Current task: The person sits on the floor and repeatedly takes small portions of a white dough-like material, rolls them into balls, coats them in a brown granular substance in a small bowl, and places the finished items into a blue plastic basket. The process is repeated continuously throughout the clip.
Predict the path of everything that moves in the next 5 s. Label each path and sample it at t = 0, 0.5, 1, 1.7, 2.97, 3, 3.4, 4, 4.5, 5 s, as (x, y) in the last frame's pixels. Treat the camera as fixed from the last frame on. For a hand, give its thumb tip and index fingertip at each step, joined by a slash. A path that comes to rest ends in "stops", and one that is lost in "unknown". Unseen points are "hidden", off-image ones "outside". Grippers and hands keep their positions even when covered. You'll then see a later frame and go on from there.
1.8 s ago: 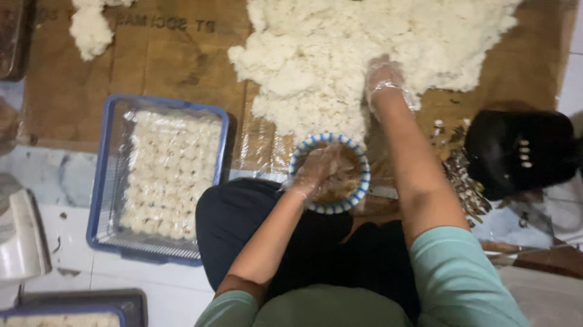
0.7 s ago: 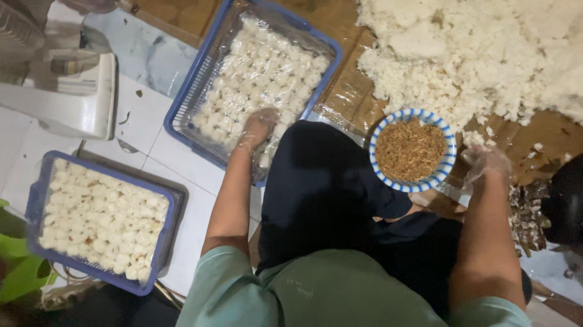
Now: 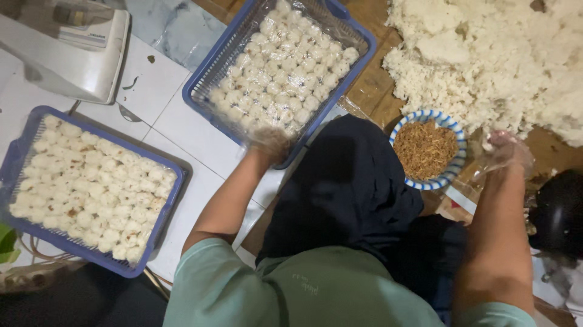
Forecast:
white filled rice ball: (276, 143) (295, 111) hidden hidden hidden hidden hidden hidden hidden hidden
white filled rice ball: (492, 143) (487, 147) (482, 119) (439, 129) (458, 136) (458, 137) (445, 139) (447, 135) (459, 132) (435, 138)
left hand: (283, 148)/(281, 147) (307, 105)/(304, 108) (448, 88)/(442, 81) (444, 129)/(445, 122) (452, 117)/(459, 126) (452, 116)/(459, 128) (451, 122)/(442, 129) (441, 116)/(442, 120) (456, 108)/(455, 126) (449, 130)/(443, 134)
right hand: (497, 136)/(497, 132) (492, 148)/(491, 141) (481, 127)/(483, 111) (431, 163)/(431, 163) (470, 146)/(479, 133) (469, 145)/(479, 131) (446, 139)/(443, 139) (465, 142)/(474, 124) (476, 141)/(480, 128) (474, 153)/(476, 144)

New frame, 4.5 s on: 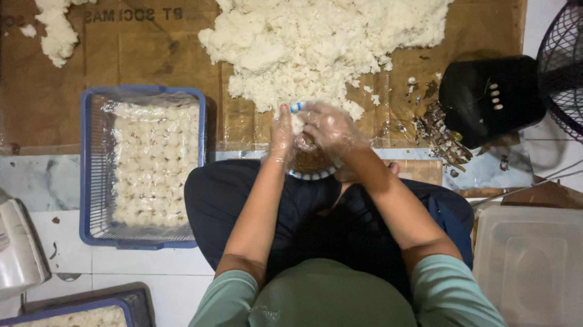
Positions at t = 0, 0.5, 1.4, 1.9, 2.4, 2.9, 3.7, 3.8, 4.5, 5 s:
white filled rice ball: (297, 124) (305, 129) (181, 209) hidden hidden hidden hidden hidden hidden hidden
white filled rice ball: hidden hidden hidden (358, 125) (343, 115) (283, 132) (303, 135) (305, 134) (291, 133) (298, 122)
left hand: (284, 105)/(301, 116) (309, 115)/(311, 121) (196, 205)/(192, 202) (178, 185)/(172, 184) (291, 104)/(301, 108) (267, 111)/(291, 114) (299, 121)/(306, 114) (305, 119)/(310, 112) (279, 110)/(298, 114) (286, 109)/(302, 118)
right hand: (305, 128)/(301, 116) (334, 124)/(332, 115) (337, 122)/(337, 109) (345, 129)/(346, 121) (337, 110)/(332, 106) (286, 135)/(281, 119) (310, 127)/(307, 119) (310, 123)/(308, 118) (290, 139)/(285, 126) (303, 102)/(299, 116)

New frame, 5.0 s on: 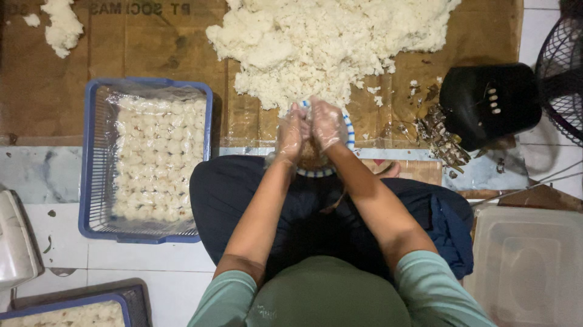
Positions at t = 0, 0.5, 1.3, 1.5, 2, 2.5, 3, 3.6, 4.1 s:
white filled rice ball: (306, 118) (311, 119) (314, 111) (308, 114) (280, 110) (177, 211) (184, 206) hidden hidden
white filled rice ball: hidden hidden hidden hidden hidden (353, 108) (360, 113) (317, 103) (293, 125)
left hand: (295, 104)/(310, 115) (306, 101)/(310, 108) (312, 102)/(316, 102) (309, 108)/(311, 107) (272, 104)/(275, 102) (180, 214)/(177, 211) (191, 204)/(190, 193) (275, 96)/(282, 90) (279, 108)/(296, 109)
right hand: (312, 98)/(307, 112) (313, 121)/(310, 113) (313, 112)/(308, 103) (317, 105)/(309, 99) (329, 74)/(331, 70) (353, 105)/(348, 97) (355, 115)/(355, 114) (322, 103)/(315, 97) (296, 128)/(300, 111)

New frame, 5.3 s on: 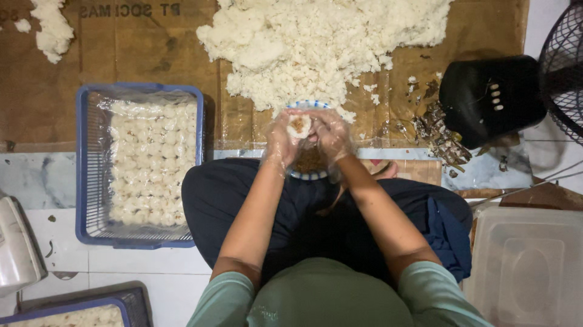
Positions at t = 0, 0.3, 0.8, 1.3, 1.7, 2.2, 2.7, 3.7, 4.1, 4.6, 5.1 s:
white filled rice ball: (299, 125) (294, 129) (297, 124) (301, 124) (276, 127) (170, 218) (168, 226) hidden hidden hidden hidden
white filled rice ball: hidden hidden hidden hidden hidden hidden hidden (347, 111) (292, 131) (290, 126) (297, 118)
left hand: (283, 113)/(296, 114) (281, 106)/(304, 113) (281, 103)/(302, 108) (297, 112)/(300, 112) (273, 114)/(276, 118) (184, 219)/(176, 218) (187, 231)/(177, 220) (290, 104)/(301, 104) (279, 113)/(299, 114) (292, 120)/(293, 116) (302, 118)/(304, 107)
right hand: (316, 123)/(307, 117) (292, 136)/(289, 125) (309, 94)/(298, 111) (345, 125)/(348, 103) (330, 117)/(334, 107) (343, 133)/(341, 121) (338, 130)/(332, 115) (339, 119)/(340, 115) (292, 136)/(293, 124) (316, 135)/(320, 136) (308, 122)/(308, 121)

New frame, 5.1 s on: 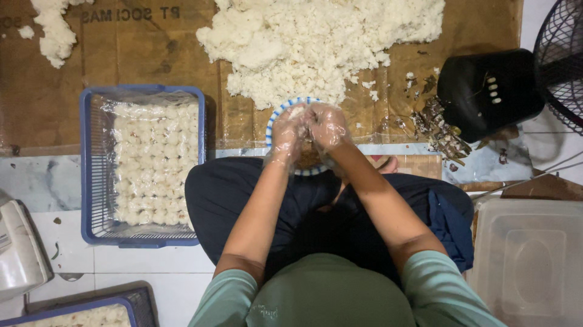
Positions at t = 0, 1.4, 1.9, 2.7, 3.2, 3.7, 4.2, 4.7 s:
white filled rice ball: (297, 114) (298, 120) (303, 131) (293, 106) (293, 105) (302, 109) (292, 108) (144, 199)
left hand: (302, 114)/(304, 104) (277, 106)/(292, 108) (297, 110)/(308, 110) (282, 97)/(295, 103) (301, 101)/(296, 106) (301, 99)/(305, 99) (306, 102)/(311, 93) (164, 188)/(159, 193)
right hand: (308, 119)/(308, 117) (327, 108)/(329, 105) (309, 134)/(302, 121) (292, 112)/(288, 94) (305, 117)/(298, 107) (303, 115)/(296, 105) (340, 65)/(339, 60) (349, 103)/(351, 91)

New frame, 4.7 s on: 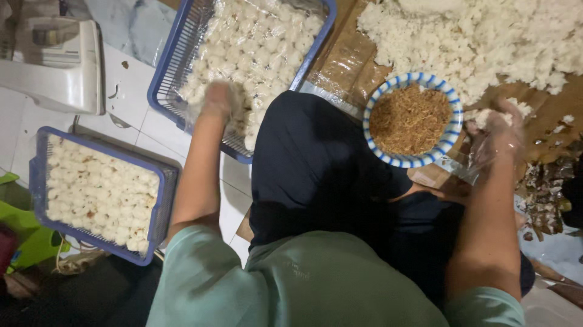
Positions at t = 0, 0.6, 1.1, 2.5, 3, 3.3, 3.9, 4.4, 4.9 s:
white filled rice ball: (224, 96) (241, 120) (261, 149) stops
white filled rice ball: (483, 119) (488, 123) (428, 116) (445, 110) (426, 115) (428, 115) (429, 109) (430, 103) (432, 112)
left hand: (242, 93)/(234, 95) (295, 67)/(292, 50) (443, 84)/(454, 94) (439, 98)/(447, 87) (421, 78)/(437, 96) (438, 83)/(428, 109) (430, 78)/(437, 87) (426, 77)/(429, 94) (442, 88)/(451, 98)
right hand: (491, 117)/(503, 104) (481, 120)/(481, 113) (436, 115)/(436, 103) (472, 122)/(466, 105) (432, 121)/(443, 106) (421, 115)/(426, 108) (436, 115)/(441, 99) (454, 116)/(453, 102) (443, 111)/(441, 103)

